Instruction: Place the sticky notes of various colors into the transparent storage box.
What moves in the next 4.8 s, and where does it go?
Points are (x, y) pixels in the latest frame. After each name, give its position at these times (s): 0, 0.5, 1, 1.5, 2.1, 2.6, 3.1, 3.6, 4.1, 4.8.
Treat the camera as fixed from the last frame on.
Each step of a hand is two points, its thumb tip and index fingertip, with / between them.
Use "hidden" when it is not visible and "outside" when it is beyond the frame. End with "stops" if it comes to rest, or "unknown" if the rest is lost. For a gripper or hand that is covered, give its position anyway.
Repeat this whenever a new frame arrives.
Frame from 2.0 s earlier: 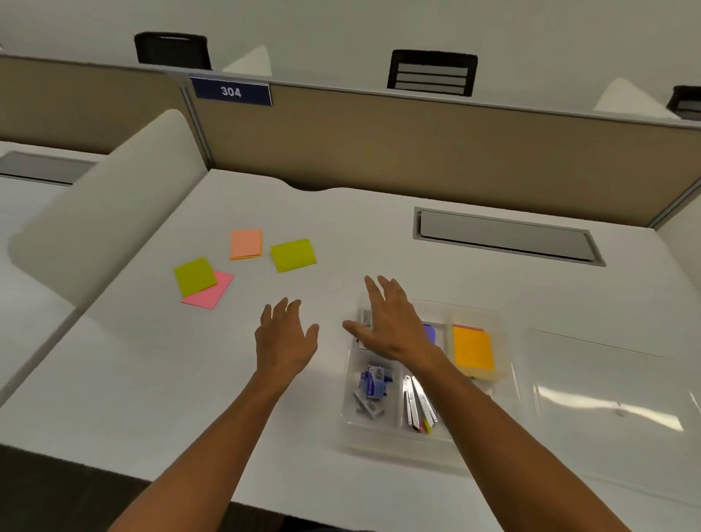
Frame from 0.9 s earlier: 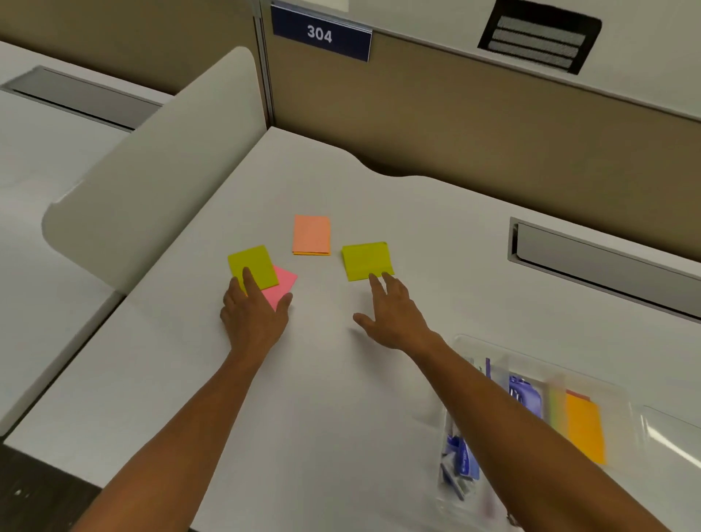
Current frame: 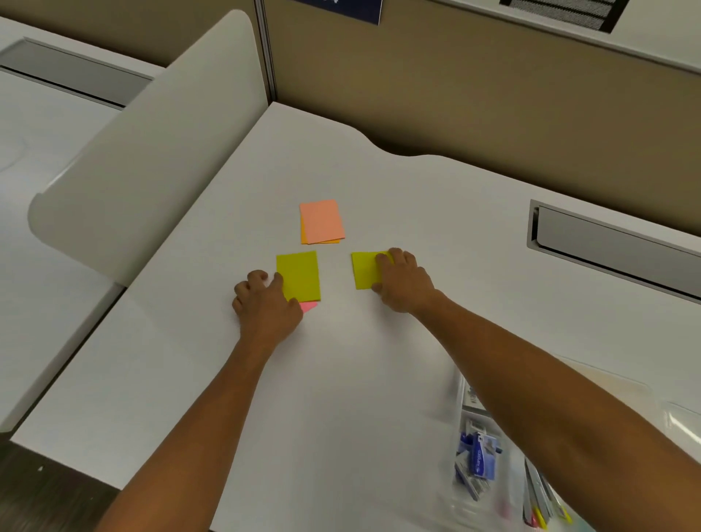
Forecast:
yellow-green sticky note: (298, 276) (313, 311) (317, 318) (324, 323) (337, 328) (429, 340) (535, 362) (577, 390) (611, 421) (613, 431)
yellow-green sticky note: (372, 270) (376, 334) (377, 353) (383, 371) (429, 373) (581, 391) (625, 422) (616, 428) hidden hidden
pink sticky note: (306, 306) (307, 304) (308, 303) (309, 301) (298, 327) stops
left hand: (294, 300)/(278, 280) (317, 331)/(282, 306) (299, 335)/(290, 306) (326, 342)/(298, 310) (330, 337)/(320, 320) (428, 357)/(416, 330) (538, 384)/(533, 355) (585, 414)/(584, 388) (616, 439)/(615, 417) (621, 433)/(616, 409)
right hand: (374, 286)/(383, 260) (372, 354)/(393, 313) (378, 371)/(392, 337) (387, 383)/(404, 367) (442, 388)/(441, 363) (592, 405)/(582, 393) (658, 433)/(651, 416) (633, 432)/(638, 440) (689, 448)/(679, 436) (689, 432)/(674, 417)

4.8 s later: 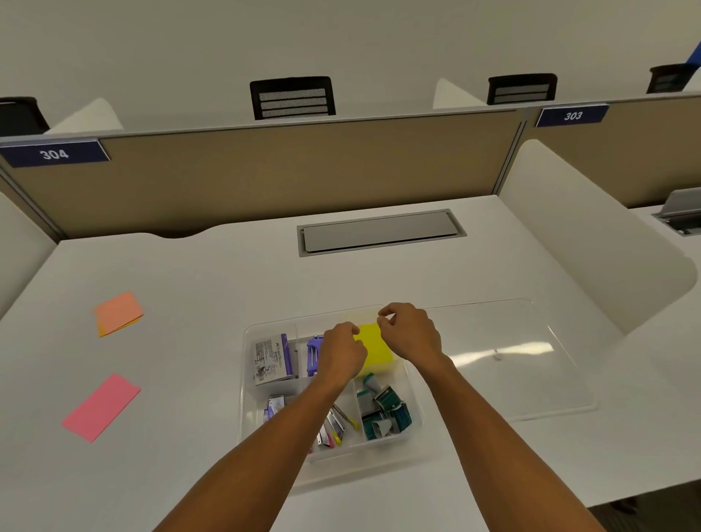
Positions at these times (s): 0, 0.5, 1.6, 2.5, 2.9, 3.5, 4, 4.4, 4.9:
yellow-green sticky note: (373, 347) (366, 348) (360, 349) stops
peach and orange sticky notes: (118, 314) (118, 314) (118, 314) (118, 314) (112, 316) (138, 332) (155, 355) (178, 358) (236, 355)
left hand: (357, 342)/(356, 329) (353, 341)/(348, 328) (156, 388)/(111, 372) (125, 405)/(100, 391) (119, 409)/(103, 392) (117, 409)/(100, 392) (117, 410)/(104, 396) (124, 411)/(83, 399) (129, 410)/(83, 411)
right hand: (382, 316)/(380, 313) (363, 325)/(359, 315) (172, 370)/(178, 318) (111, 335)/(113, 297) (100, 340)/(104, 295) (113, 357)/(139, 309) (145, 342)/(156, 325) (177, 347)/(175, 333) (238, 346)/(246, 329)

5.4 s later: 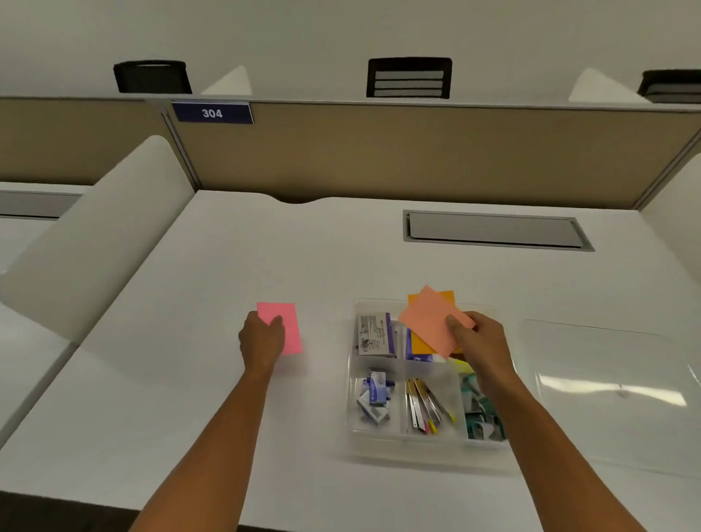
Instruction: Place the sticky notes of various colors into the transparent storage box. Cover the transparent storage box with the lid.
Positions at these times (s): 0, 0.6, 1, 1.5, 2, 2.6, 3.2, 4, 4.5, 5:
pink sticky note: (279, 328) (381, 310) (421, 319) (459, 326) (470, 336) (479, 346) (469, 344) stops
peach and orange sticky notes: (435, 321) (492, 328) (474, 335) (489, 339) (484, 367) hidden hidden hidden hidden hidden
transparent plastic lid: (617, 392) (617, 392) (617, 392) (617, 392) (617, 392) (617, 392) (617, 392) (594, 386) (604, 377) (600, 303)
left hand: (276, 318)/(267, 320) (373, 300)/(368, 293) (414, 308)/(409, 298) (452, 326)/(444, 306) (460, 335)/(458, 313) (477, 338)/(474, 326) (577, 379)/(561, 347) (598, 412)/(575, 385) (585, 352)/(580, 341) (534, 291)/(559, 276)
right hand: (451, 316)/(451, 317) (507, 321)/(509, 326) (491, 334)/(493, 334) (511, 344)/(505, 332) (518, 355)/(505, 342) (544, 356)/(540, 341) (629, 398)/(642, 381) (679, 426)/outside outside outside

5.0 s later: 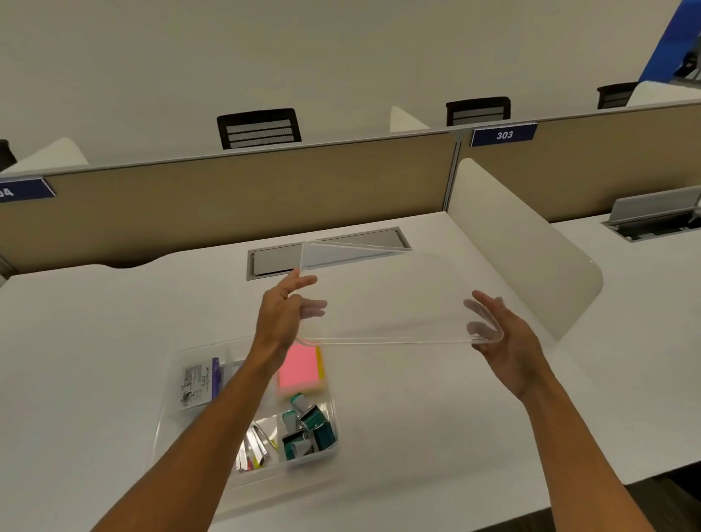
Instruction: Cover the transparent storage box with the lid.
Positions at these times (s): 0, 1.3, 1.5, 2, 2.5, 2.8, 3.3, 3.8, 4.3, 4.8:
transparent plastic lid: (392, 297) (230, 344) (233, 372) (240, 397) (242, 397) (241, 397) (240, 398) (243, 395) stops
left hand: (300, 304)/(318, 286) (135, 365)/(134, 351) (146, 393)/(145, 382) (156, 418)/(153, 406) (159, 418)/(156, 406) (165, 426)/(158, 407) (180, 429)/(167, 406) (198, 398)/(173, 366) (214, 381)/(197, 353) (213, 378)/(197, 352)
right hand: (492, 299)/(474, 294) (321, 318)/(328, 286) (311, 346)/(314, 313) (312, 373)/(323, 346) (311, 375)/(323, 350) (307, 383)/(330, 360) (298, 397)/(328, 366) (289, 381)/(318, 341) (272, 375)/(311, 333) (277, 380)/(311, 336)

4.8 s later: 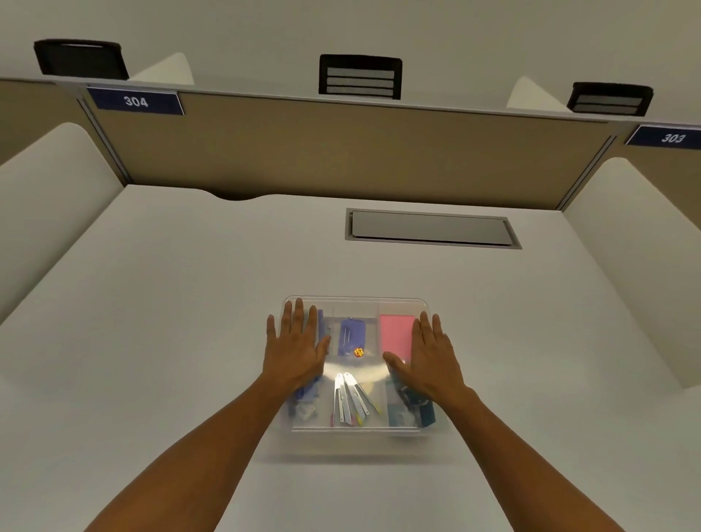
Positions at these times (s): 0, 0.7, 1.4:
transparent plastic lid: (357, 361) (356, 358) (354, 332)
transparent compartment storage box: (356, 372) (354, 370) (352, 342)
left hand: (325, 335)/(307, 304) (331, 357)/(312, 323) (328, 329)/(310, 298)
right hand: (386, 352)/(419, 316) (389, 367)/(414, 334) (383, 341)/(409, 311)

